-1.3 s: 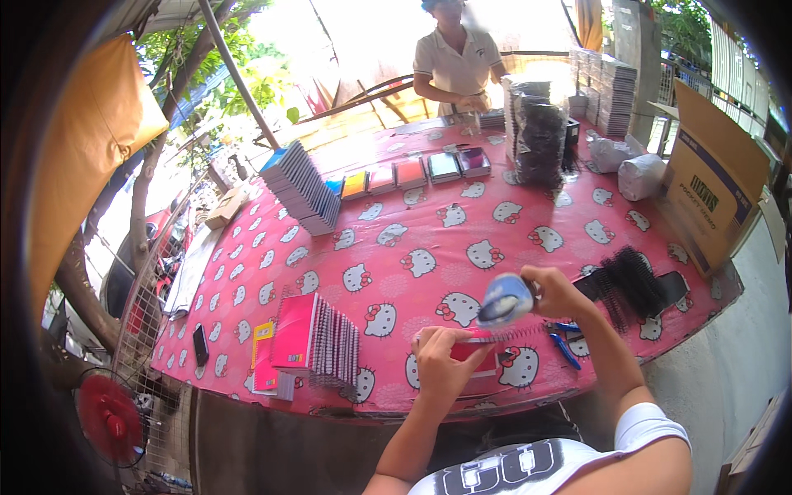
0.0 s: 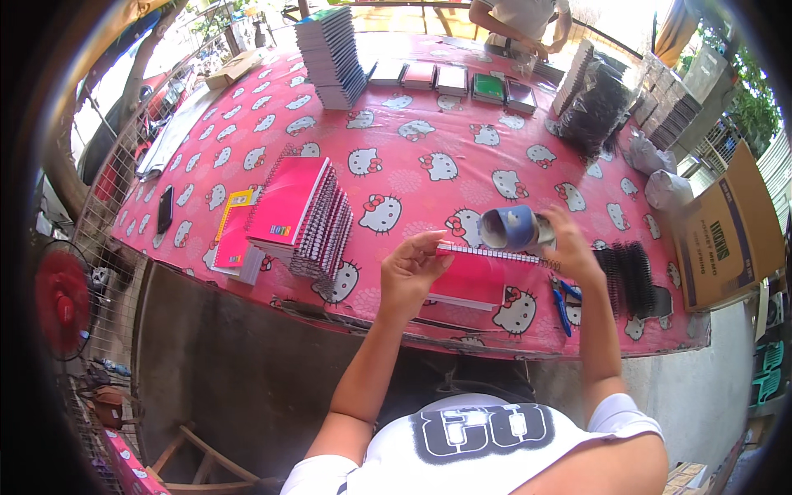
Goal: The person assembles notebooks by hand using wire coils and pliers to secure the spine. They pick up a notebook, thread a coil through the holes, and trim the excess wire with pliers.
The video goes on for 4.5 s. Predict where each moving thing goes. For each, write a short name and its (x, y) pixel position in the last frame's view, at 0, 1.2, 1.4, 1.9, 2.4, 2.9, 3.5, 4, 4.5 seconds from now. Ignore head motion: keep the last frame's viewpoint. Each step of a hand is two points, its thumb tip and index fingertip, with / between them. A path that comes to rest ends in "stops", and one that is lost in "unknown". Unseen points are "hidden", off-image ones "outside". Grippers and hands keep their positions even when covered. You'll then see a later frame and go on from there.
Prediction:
blue-handled pliers: (563, 298) (512, 320) (506, 312) (550, 301) (566, 298) stops
pink spiral notebook: (476, 264) (456, 260) (457, 259) (454, 257) (288, 176) (288, 200) stops
pink spiral notebook: (470, 290) (470, 290) (470, 290) (470, 290) (470, 290) (470, 290) (467, 266) (445, 264) (477, 271)
left hand: (447, 260)/(442, 235) (476, 297)/(474, 287) (471, 296)/(472, 284) (470, 289)/(467, 275) (213, 257)/(217, 233) (213, 250)/(215, 244) (337, 293)/(336, 256) (412, 249)/(411, 237) (453, 264)/(444, 242)
right hand: (545, 238)/(546, 214) (515, 332)/(520, 300) (505, 327)/(513, 293) (550, 311)/(559, 287) (329, 154)/(332, 131) (348, 204)/(348, 170) (436, 295)/(425, 285) (458, 283)/(446, 265) (484, 276)/(498, 257)

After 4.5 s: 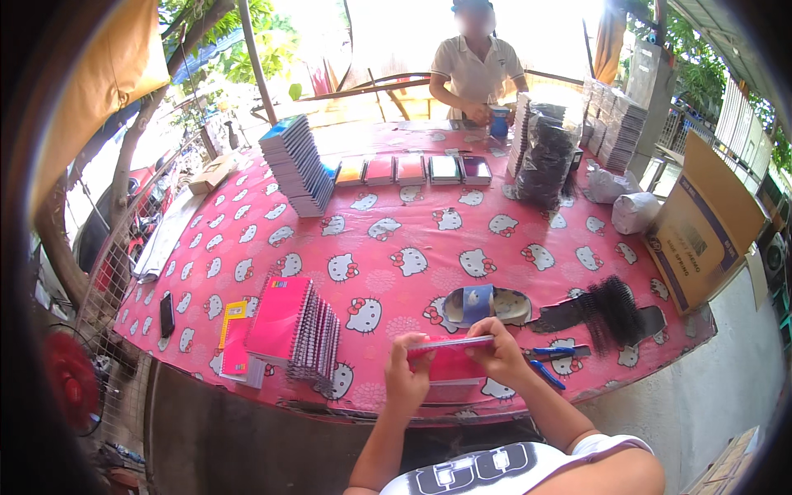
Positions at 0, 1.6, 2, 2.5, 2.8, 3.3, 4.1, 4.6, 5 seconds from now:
blue slide sandal: (488, 306) (488, 306) (488, 306) (488, 306) (488, 306) (482, 305) (524, 293) (459, 303) (486, 312)
pink spiral notebook: (450, 355) (455, 351) (459, 354) (458, 352) (458, 351) (451, 355) (454, 349) (448, 351) (438, 329)
black wire coil: hidden (504, 338) (495, 340) (488, 341) (483, 340) (496, 351) (498, 334) (469, 337) (444, 330)
left hand: (431, 351)/(419, 334) (467, 347)/(459, 338) (465, 349)/(457, 338) (459, 351)/(457, 338) (458, 349)/(455, 339) (459, 356)/(454, 352) (453, 340)/(435, 325) (429, 345)/(418, 323) (434, 354)/(424, 344)
right hand: (463, 354)/(472, 336) (510, 343)/(507, 330) (497, 343)/(486, 331) (475, 347)/(479, 330) (468, 349)/(476, 331) (499, 316)/(501, 296) (496, 314)/(494, 300) (487, 306)/(484, 290) (536, 349)/(541, 320)

